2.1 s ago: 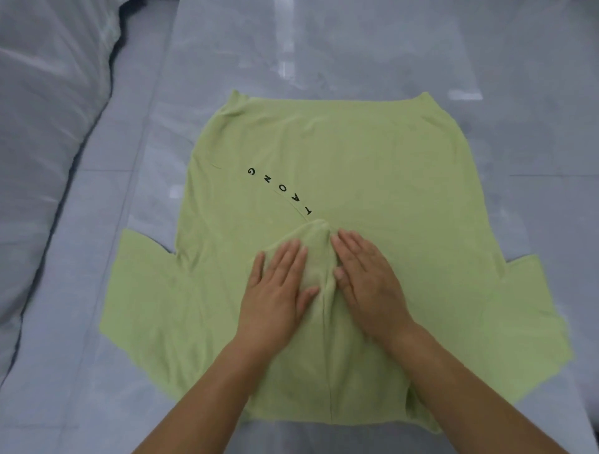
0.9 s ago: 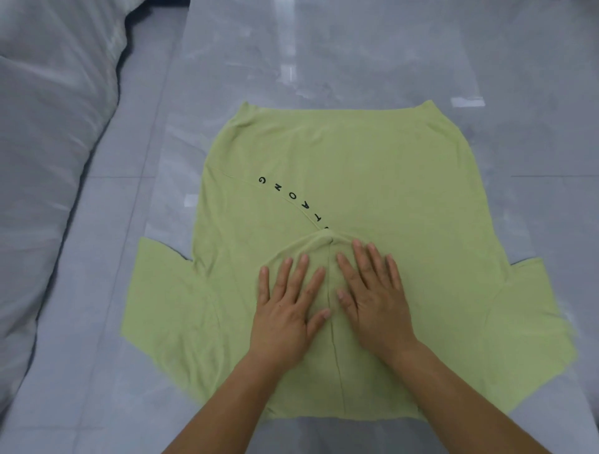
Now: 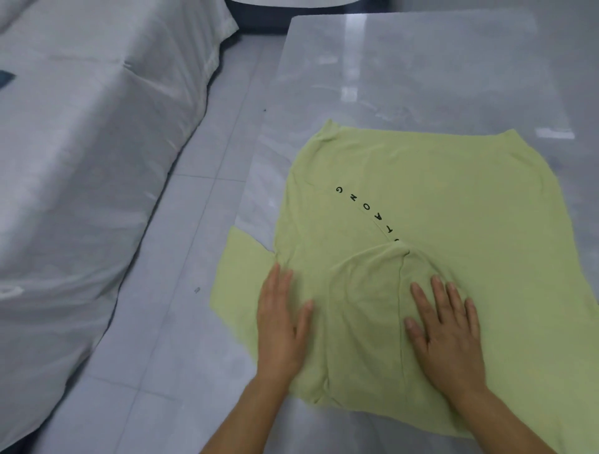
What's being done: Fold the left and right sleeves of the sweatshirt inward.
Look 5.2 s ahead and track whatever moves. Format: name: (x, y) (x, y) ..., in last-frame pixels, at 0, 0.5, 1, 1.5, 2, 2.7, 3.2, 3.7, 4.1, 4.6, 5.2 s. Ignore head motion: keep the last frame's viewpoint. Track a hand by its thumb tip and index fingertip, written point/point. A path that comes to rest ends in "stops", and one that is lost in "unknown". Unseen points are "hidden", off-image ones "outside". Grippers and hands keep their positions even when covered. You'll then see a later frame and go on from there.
light green hooded sweatshirt: (416, 273) (416, 271) (391, 256) (348, 248) (366, 230) (419, 269) (418, 273) (416, 272) (416, 268) stops
left hand: (312, 295)/(290, 265) (181, 265)/(219, 285) (101, 239)/(162, 238) (8, 185)/(84, 173) (160, 73)/(251, 85) unknown
right hand: (411, 310)/(418, 285) (339, 322)/(348, 294) (339, 321)/(345, 287) (286, 274)/(296, 234) (191, 172)/(257, 107) outside/(552, 177) (586, 213)/(526, 195) outside/(598, 250) (554, 236)/(532, 206) (568, 251)/(540, 222) (560, 223)/(544, 199)

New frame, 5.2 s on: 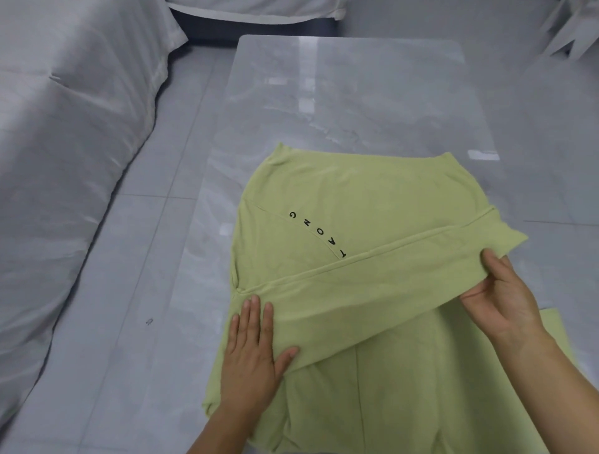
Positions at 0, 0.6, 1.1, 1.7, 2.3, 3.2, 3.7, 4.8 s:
left hand: (293, 336)/(266, 304) (306, 322)/(298, 295) (314, 323)/(303, 288) (300, 317)/(286, 288) (254, 219)/(241, 221) (308, 320)/(302, 288) (376, 310)/(365, 283) (353, 359)/(344, 319)
right hand: (489, 252)/(476, 225) (481, 263)/(464, 234) (482, 261)/(467, 234) (471, 251)/(464, 229) (474, 249)/(451, 228) (455, 252)/(450, 247) (435, 254)/(456, 233) (529, 351)/(544, 337)

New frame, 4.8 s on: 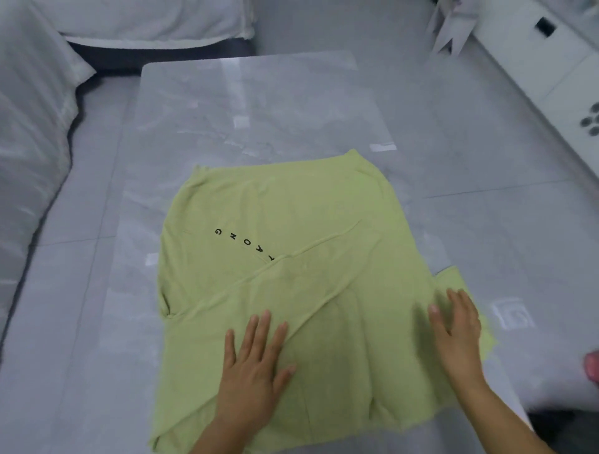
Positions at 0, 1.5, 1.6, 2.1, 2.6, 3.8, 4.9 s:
light green hooded sweatshirt: (299, 295) (337, 277) (303, 284) (289, 293) stops
left hand: (290, 355)/(281, 319) (384, 217)/(415, 228) (327, 219)/(358, 229) (236, 266)/(229, 269) (138, 299)/(172, 294) (193, 254)/(196, 248) (208, 283)/(205, 281)
right hand: (432, 306)/(447, 292) (481, 231)/(473, 210) (363, 296)/(342, 277) (291, 385)/(284, 360) (404, 337)/(408, 309) (384, 343)/(397, 312) (399, 313)/(397, 290)

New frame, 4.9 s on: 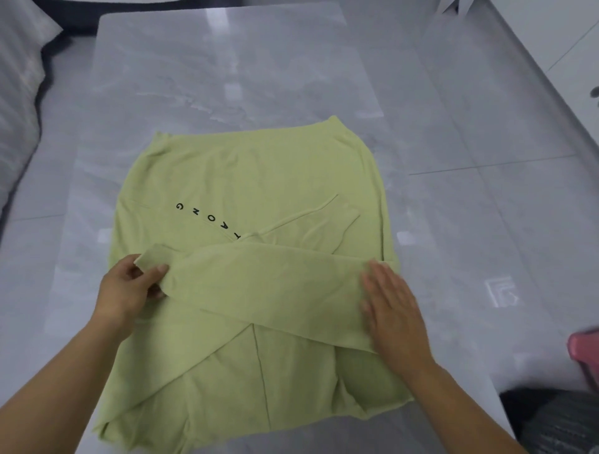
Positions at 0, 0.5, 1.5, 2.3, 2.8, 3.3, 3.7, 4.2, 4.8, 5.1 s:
light green hooded sweatshirt: (255, 273) (265, 273) (269, 268) (266, 264) (267, 264) (267, 264) (261, 255) (267, 266) stops
left hand: (163, 263)/(160, 261) (169, 277)/(161, 277) (184, 274)/(168, 263) (141, 268)/(134, 279) (188, 281)/(170, 253) (190, 244)/(171, 238) (174, 146)/(164, 143) (267, 221)/(244, 192) (258, 235)/(237, 203) (193, 295)/(174, 267)
right hand: (370, 296)/(371, 272) (372, 290)/(381, 262) (267, 233)/(274, 228) (310, 185)/(316, 177) (248, 205)/(253, 184) (330, 263)/(330, 242) (350, 284)/(346, 252) (348, 296)/(352, 263) stops

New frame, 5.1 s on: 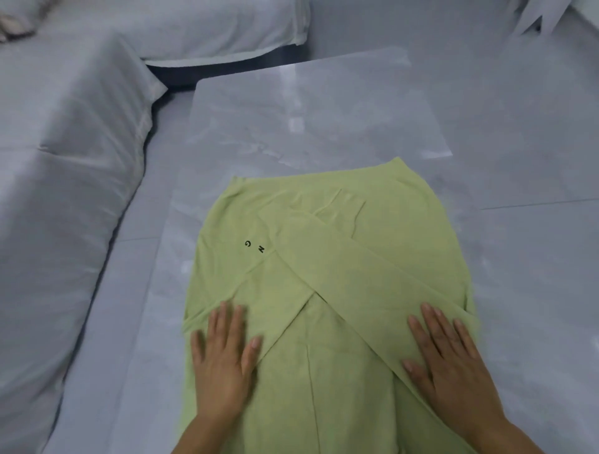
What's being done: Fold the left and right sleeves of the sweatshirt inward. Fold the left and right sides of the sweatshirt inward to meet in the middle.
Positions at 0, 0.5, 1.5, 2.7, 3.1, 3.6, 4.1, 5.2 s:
light green hooded sweatshirt: (328, 307) (328, 307) (335, 291) (290, 307) (290, 307) (290, 307) (298, 318) (288, 298)
left hand: (255, 333)/(239, 302) (236, 372)/(216, 346) (412, 206)/(414, 203) (367, 258)/(351, 228) (228, 300)/(214, 279) (201, 368)/(177, 356) (193, 371)/(201, 359) (188, 390)/(164, 356)
right hand: (407, 347)/(414, 312) (412, 361)/(421, 324) (479, 395)/(475, 397) (342, 391)/(347, 353) (349, 357)/(351, 325) (346, 359)/(354, 328) (190, 355)/(205, 328) (218, 202)/(223, 209)

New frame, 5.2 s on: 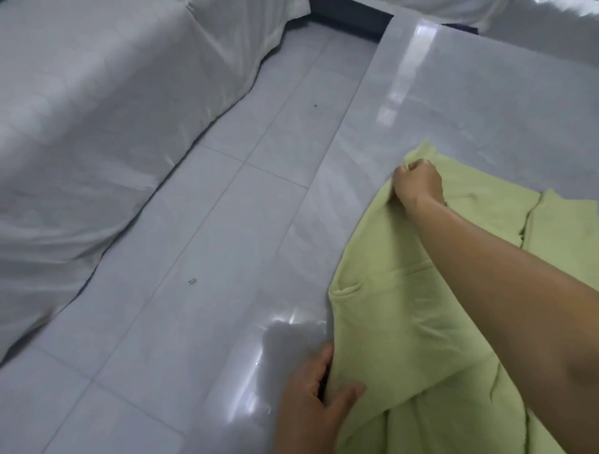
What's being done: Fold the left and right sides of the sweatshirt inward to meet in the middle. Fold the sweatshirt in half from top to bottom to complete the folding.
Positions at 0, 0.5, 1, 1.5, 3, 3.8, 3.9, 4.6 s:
light green hooded sweatshirt: (459, 323) (497, 336) (481, 344) (482, 339) (516, 348) (518, 352) (518, 352) (480, 336)
left hand: (365, 393)/(346, 332) (463, 442)/(467, 397) (478, 416)/(457, 361) (477, 417)/(455, 364) (524, 420)/(514, 401) (531, 430)/(476, 369) (545, 397)/(498, 366) (489, 188)/(481, 193)
right hand: (404, 166)/(401, 176) (502, 183)/(501, 187) (490, 199)/(483, 190) (475, 186)/(475, 182) (519, 202)/(524, 199) (493, 293)/(480, 267) (508, 289)/(490, 256) (556, 215)/(554, 221)

